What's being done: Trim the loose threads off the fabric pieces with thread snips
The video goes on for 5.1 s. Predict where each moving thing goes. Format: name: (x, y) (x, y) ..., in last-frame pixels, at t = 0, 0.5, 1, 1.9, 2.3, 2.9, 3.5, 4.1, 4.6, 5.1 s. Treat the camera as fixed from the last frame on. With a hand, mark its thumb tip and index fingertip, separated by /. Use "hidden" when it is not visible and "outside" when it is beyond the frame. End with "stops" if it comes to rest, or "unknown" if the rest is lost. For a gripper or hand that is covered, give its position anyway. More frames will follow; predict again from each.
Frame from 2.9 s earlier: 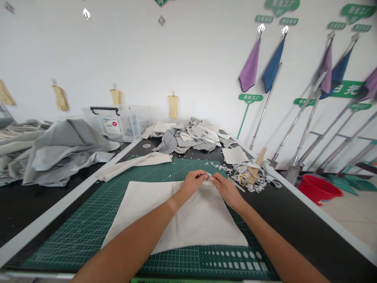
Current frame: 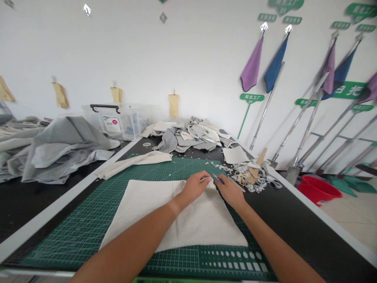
wide off-white fabric piece: (178, 220) (179, 220) (186, 213) (197, 154) (202, 165) (202, 167) (205, 167) (203, 163) (193, 147) (196, 183)
blue-handled thread snips: (219, 180) (220, 178) (233, 167) (286, 134) (288, 136) (283, 140) (289, 143) (289, 144) (284, 127) (234, 142)
left hand: (210, 179)/(212, 180) (210, 179)/(210, 177) (201, 178)/(195, 177) (153, 140)/(157, 139) (153, 142)/(154, 141) (159, 144)/(161, 147) (159, 137)/(161, 139) (153, 131)/(156, 131) (135, 109)/(137, 110) (199, 161)/(203, 164)
right hand: (217, 180)/(218, 183) (212, 178)/(212, 181) (223, 167)/(226, 173) (264, 136)/(268, 136) (266, 139)/(269, 140) (260, 141)/(264, 142) (267, 144)/(271, 146) (267, 144)/(271, 147) (261, 129)/(264, 131) (218, 143)/(218, 150)

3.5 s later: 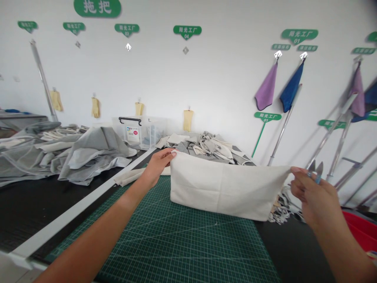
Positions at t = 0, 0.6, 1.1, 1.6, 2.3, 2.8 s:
wide off-white fabric piece: (221, 187) (220, 183) (211, 165) (214, 203) (153, 156) hidden
blue-handled thread snips: (315, 172) (315, 173) (307, 154) (253, 165) (257, 179) (252, 180)
left hand: (179, 153)/(180, 154) (174, 147)/(176, 146) (163, 128)/(163, 128) (218, 182)/(221, 184) (131, 120)/(133, 116) unknown
right hand: (289, 170)/(293, 172) (289, 170)/(293, 173) (281, 154)/(284, 156) (236, 165)/(236, 171) (241, 179)/(237, 182) (239, 180)/(236, 184)

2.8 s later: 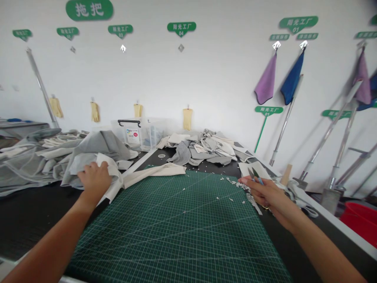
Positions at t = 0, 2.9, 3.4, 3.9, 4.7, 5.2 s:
wide off-white fabric piece: hidden (100, 167) (96, 169) (90, 171) stops
long off-white fabric piece: (152, 171) (152, 171) (152, 171) (167, 180) (202, 200) (207, 212)
blue-handled thread snips: (256, 177) (208, 170) (212, 170) (217, 174) (217, 187) (215, 196)
right hand: (243, 178)/(240, 181) (200, 171)/(203, 177) (203, 171)/(207, 177) (208, 175)/(211, 182) (208, 187)/(213, 195) (207, 197)/(214, 205)

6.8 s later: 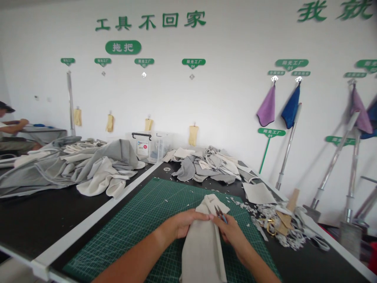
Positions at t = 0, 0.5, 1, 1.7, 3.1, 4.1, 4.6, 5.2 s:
long off-white fabric piece: (204, 236) (202, 230) (220, 241) (220, 240) (211, 237) (218, 188) (211, 153) (206, 173)
blue-handled thread snips: (221, 215) (231, 210) (246, 216) (233, 207) (235, 201) (253, 172) (268, 148) (260, 155)
left hand: (211, 218)/(215, 217) (204, 204)/(210, 207) (202, 211)/(204, 213) (200, 200)/(203, 196) (192, 191)/(193, 196) (194, 132)/(193, 133) (186, 133)/(186, 134) (194, 135)/(195, 136)
right hand: (212, 213)/(218, 222) (220, 208)/(226, 218) (238, 204)/(239, 211) (223, 208)/(226, 215) (230, 205)/(242, 218) unknown

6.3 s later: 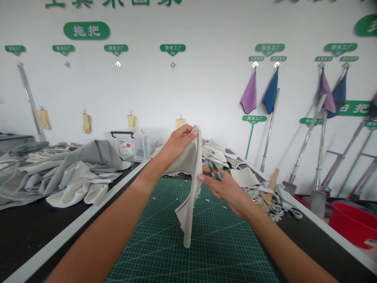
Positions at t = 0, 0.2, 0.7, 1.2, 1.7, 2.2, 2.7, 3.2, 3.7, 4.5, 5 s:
long off-white fabric piece: (190, 173) (190, 172) (190, 178) (190, 179) (184, 174) (188, 177) (192, 215) stops
blue-handled thread snips: (216, 171) (214, 173) (214, 179) (212, 182) (240, 177) (232, 179) (210, 198) (207, 202) (209, 202) (212, 200) (212, 199)
left hand: (198, 131)/(196, 137) (197, 133)/(196, 138) (191, 134)/(190, 138) (189, 130)/(187, 134) (179, 129)/(178, 133) (192, 146)/(193, 151) (199, 196)/(198, 199) (197, 199)/(197, 202) (200, 205)/(199, 209) (199, 203)/(198, 205) (201, 205)/(199, 212)
right hand: (200, 174)/(200, 175) (200, 172)/(203, 172) (209, 177)/(206, 181) (204, 179)/(204, 187) (232, 177)/(232, 185) (221, 181)/(221, 186) (202, 195)/(203, 198) (202, 201)/(203, 207) (203, 200)/(203, 206) stops

